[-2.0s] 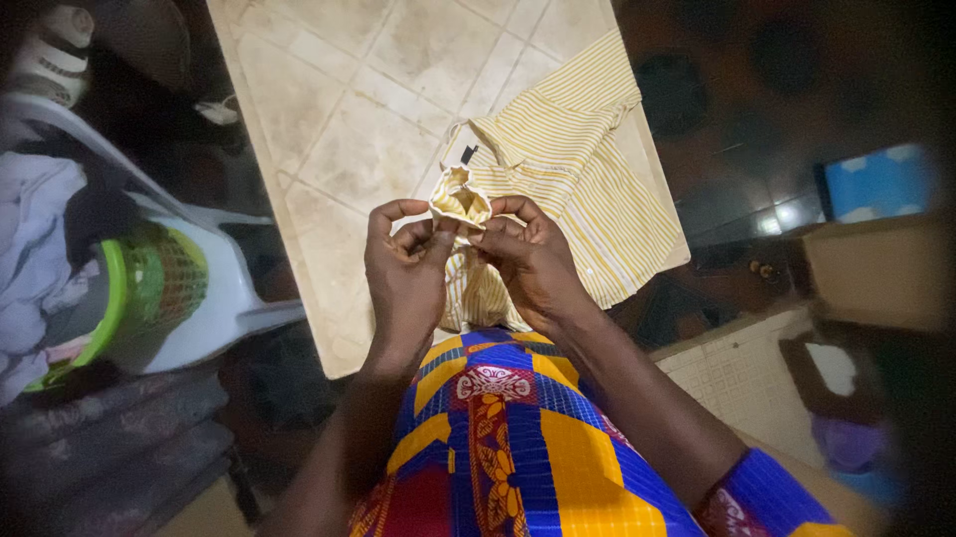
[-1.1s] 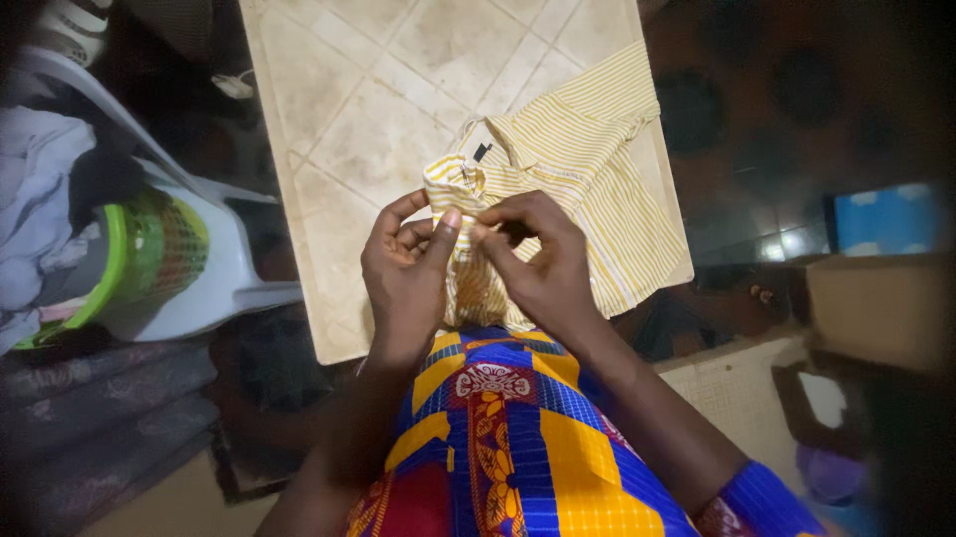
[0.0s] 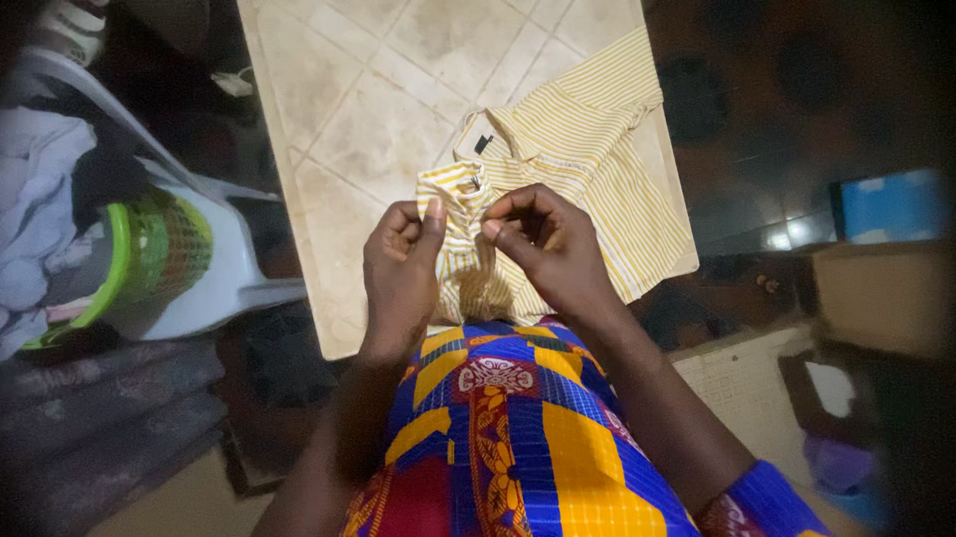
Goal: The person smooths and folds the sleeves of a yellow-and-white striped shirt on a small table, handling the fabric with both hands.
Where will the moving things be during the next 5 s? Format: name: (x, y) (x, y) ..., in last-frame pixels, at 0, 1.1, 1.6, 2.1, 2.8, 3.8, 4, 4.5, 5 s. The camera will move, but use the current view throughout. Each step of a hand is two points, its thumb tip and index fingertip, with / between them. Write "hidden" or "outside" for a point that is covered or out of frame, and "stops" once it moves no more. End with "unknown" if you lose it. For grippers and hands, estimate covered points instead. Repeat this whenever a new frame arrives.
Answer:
left hand: (437, 208)/(447, 219) (449, 218)/(454, 226) (446, 223)/(450, 227) (478, 240)/(460, 219) (460, 225)/(466, 218) (478, 236)/(465, 225) (475, 231)/(463, 218) (468, 233)/(460, 203) (469, 233)/(464, 213)
right hand: (487, 229)/(493, 218) (482, 233)/(481, 206) (469, 241)/(475, 223) (473, 235)/(485, 219) (482, 217)/(488, 215) (489, 221)/(481, 224) (493, 217)/(472, 224) (487, 219)/(477, 217) (484, 224)/(476, 226)

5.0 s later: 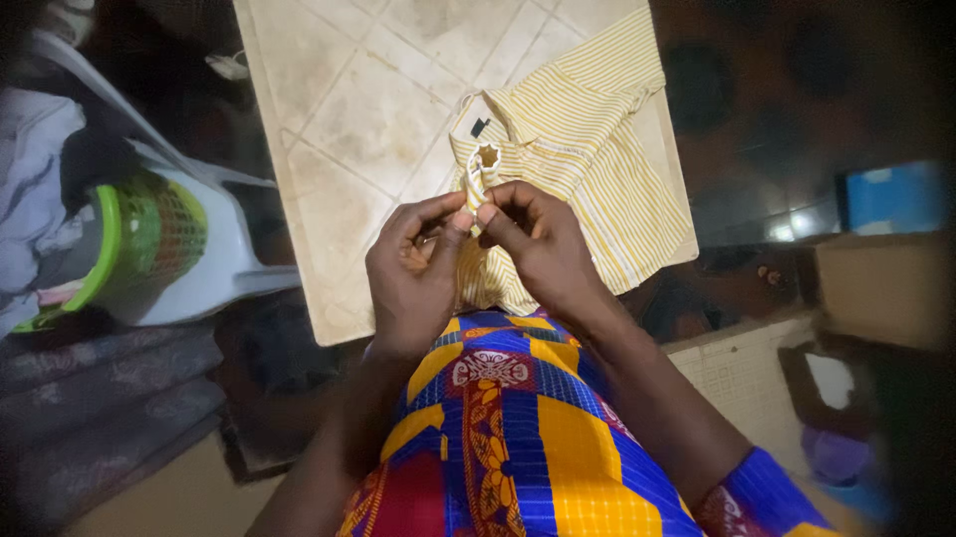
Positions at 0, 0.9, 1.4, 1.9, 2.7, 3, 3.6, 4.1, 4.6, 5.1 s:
left hand: (466, 219)/(461, 198) (468, 221)/(466, 200) (449, 205)/(445, 203) (449, 207)/(445, 195) (480, 210)/(468, 215) (463, 203)/(472, 204) (458, 201)/(463, 190) (459, 198)/(474, 192) (450, 203)/(451, 206) (439, 193)/(449, 210)
right hand: (482, 210)/(475, 212) (496, 209)/(487, 213) (497, 201)/(502, 167) (490, 199)/(495, 198) (491, 205)/(489, 212) (501, 199)/(488, 208) (491, 207)/(492, 206) (503, 199)/(493, 202) (505, 200)/(500, 179) (494, 196)/(487, 190)

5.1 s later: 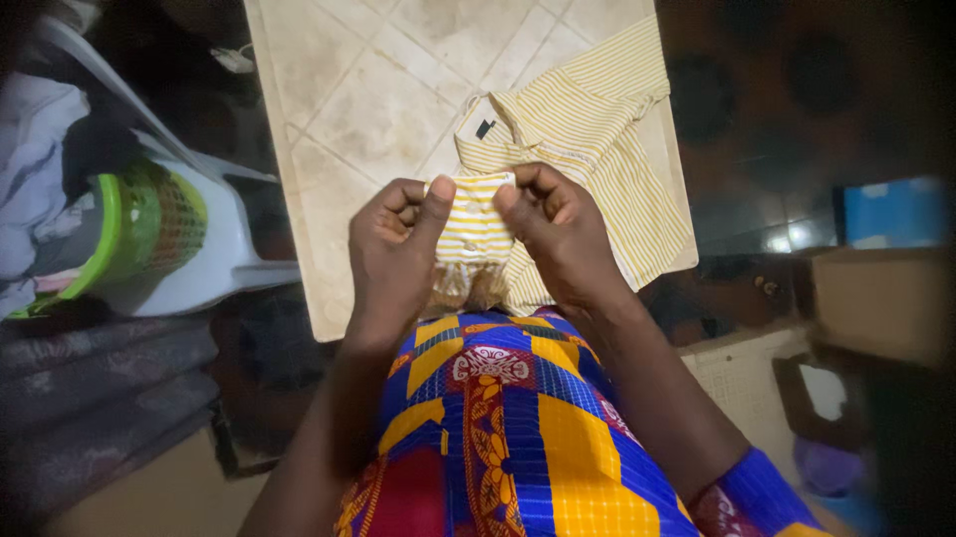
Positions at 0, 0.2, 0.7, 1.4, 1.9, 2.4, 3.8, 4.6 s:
yellow-and-white striped shirt: (565, 161) (572, 161) (581, 161) (552, 156) (576, 145) (554, 151) (556, 178) (515, 181)
left hand: (444, 185)/(452, 203) (460, 198)/(463, 194) (464, 206)/(468, 208) (482, 230)/(487, 208) (427, 192)/(455, 185) (459, 192)/(450, 176) (300, 226)/(324, 218) (394, 243)/(394, 242)
right hand: (499, 191)/(492, 184) (496, 196)/(499, 172) (489, 214)/(510, 149) (527, 194)/(553, 122) (519, 196)/(514, 160) (513, 194)/(503, 186) (567, 205)/(560, 207) (522, 178)/(530, 174)

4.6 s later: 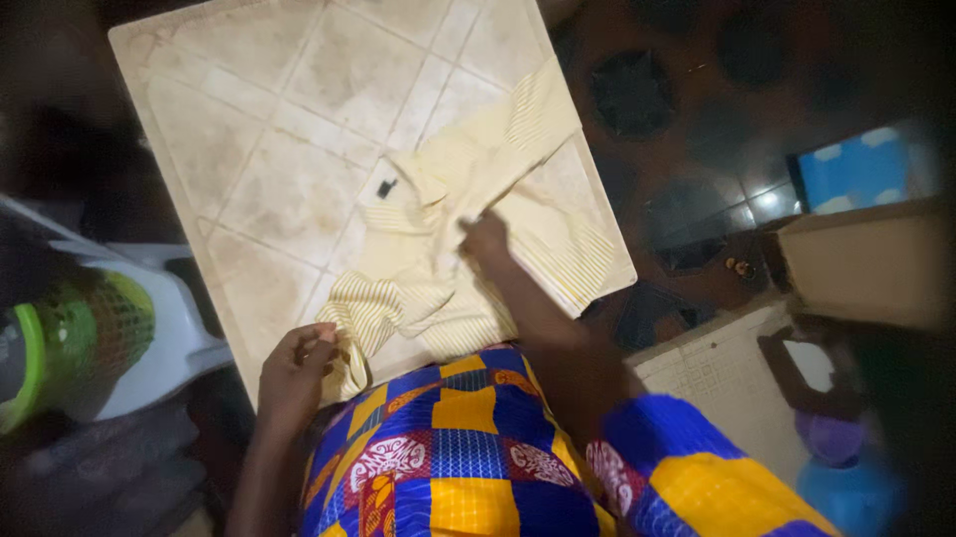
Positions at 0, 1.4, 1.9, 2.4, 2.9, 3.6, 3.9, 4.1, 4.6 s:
yellow-and-white striped shirt: (451, 236) (414, 283) (416, 297) (433, 308) (428, 303) (424, 301) (345, 351) (363, 316) (382, 391)
left hand: (329, 337)/(331, 331) (337, 314)/(326, 306) (369, 283)/(351, 270) (350, 300)/(341, 281) (321, 311)/(312, 300) (275, 292)/(244, 273) (476, 356)/(427, 278) (361, 315)/(373, 280) (349, 338)/(358, 303)
right hand: (462, 225)/(471, 217) (500, 191)/(451, 174) (570, 189)/(499, 157) (642, 150)/(588, 119) (704, 130)/(649, 99) (648, 118)/(629, 83) (425, 307)/(393, 228) (431, 385)/(398, 293) (391, 344)/(399, 305)

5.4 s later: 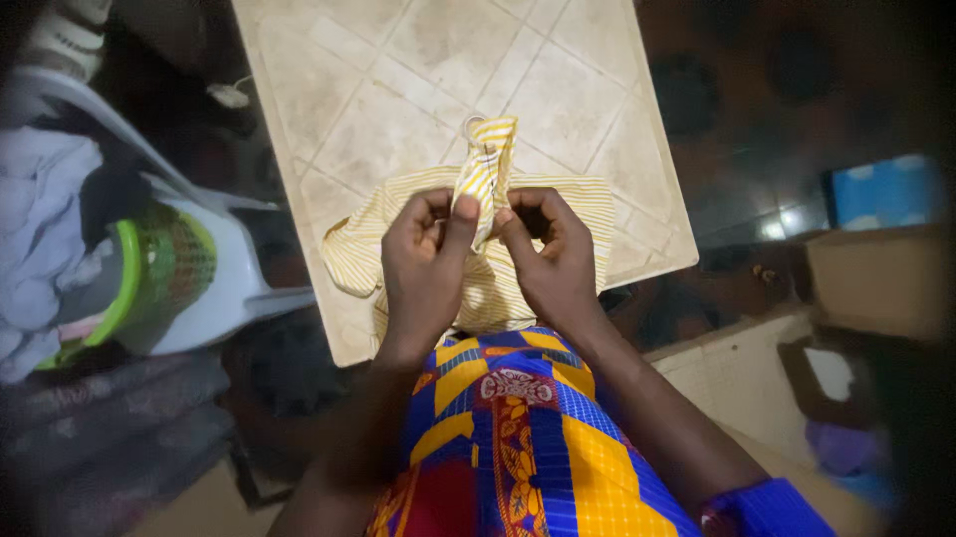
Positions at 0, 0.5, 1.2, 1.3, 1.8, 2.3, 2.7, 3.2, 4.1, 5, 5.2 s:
yellow-and-white striped shirt: (481, 265) (493, 278) (526, 280) (532, 282) (541, 276) (545, 274) (548, 272) (542, 270) (534, 270) (547, 274) (546, 272)
left hand: (472, 200)/(465, 197) (497, 236)/(485, 216) (511, 210)/(492, 209) (518, 210)/(500, 213) (522, 212)/(498, 201) (542, 219)/(520, 209) (531, 218)/(519, 211) (525, 219)/(525, 205) (516, 213)/(470, 187) (539, 219)/(511, 191) (537, 216)/(519, 208)
right hand: (500, 214)/(502, 202) (497, 231)/(502, 217) (529, 220)/(531, 215) (534, 218)/(535, 213) (551, 218)/(544, 211) (551, 212)/(542, 207) (548, 217)/(549, 210) (550, 215)/(546, 206) (540, 222)/(545, 206) (550, 223)/(546, 222) (551, 231)/(548, 225)

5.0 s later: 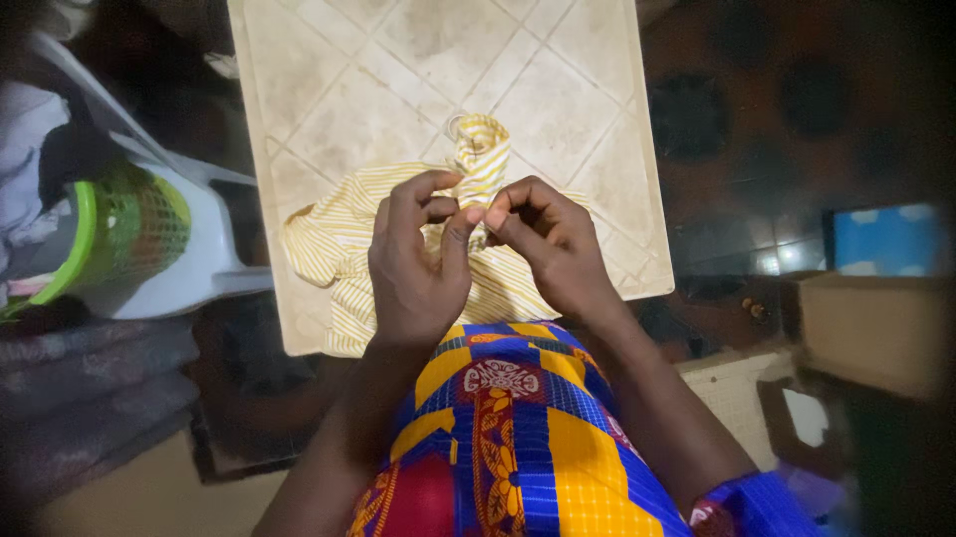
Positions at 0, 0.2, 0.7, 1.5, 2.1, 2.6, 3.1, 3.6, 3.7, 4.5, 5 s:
left hand: (474, 205)/(446, 172) (475, 203)/(458, 192) (466, 198)/(457, 192) (484, 202)/(479, 193) (473, 198)/(472, 202) (475, 201)/(477, 200) (494, 211)/(484, 203) (476, 202)/(481, 206) (477, 206)/(480, 206) (473, 205)/(473, 206) (477, 208)/(466, 202)
right hand: (494, 214)/(491, 212) (493, 222)/(492, 216) (509, 196)/(516, 180) (503, 203)/(512, 191) (490, 209)/(495, 197) (498, 207)/(494, 190) (493, 212)/(497, 196) (494, 220)/(501, 198) (495, 221)/(501, 200) (498, 209)/(495, 200) (498, 207)/(518, 152)

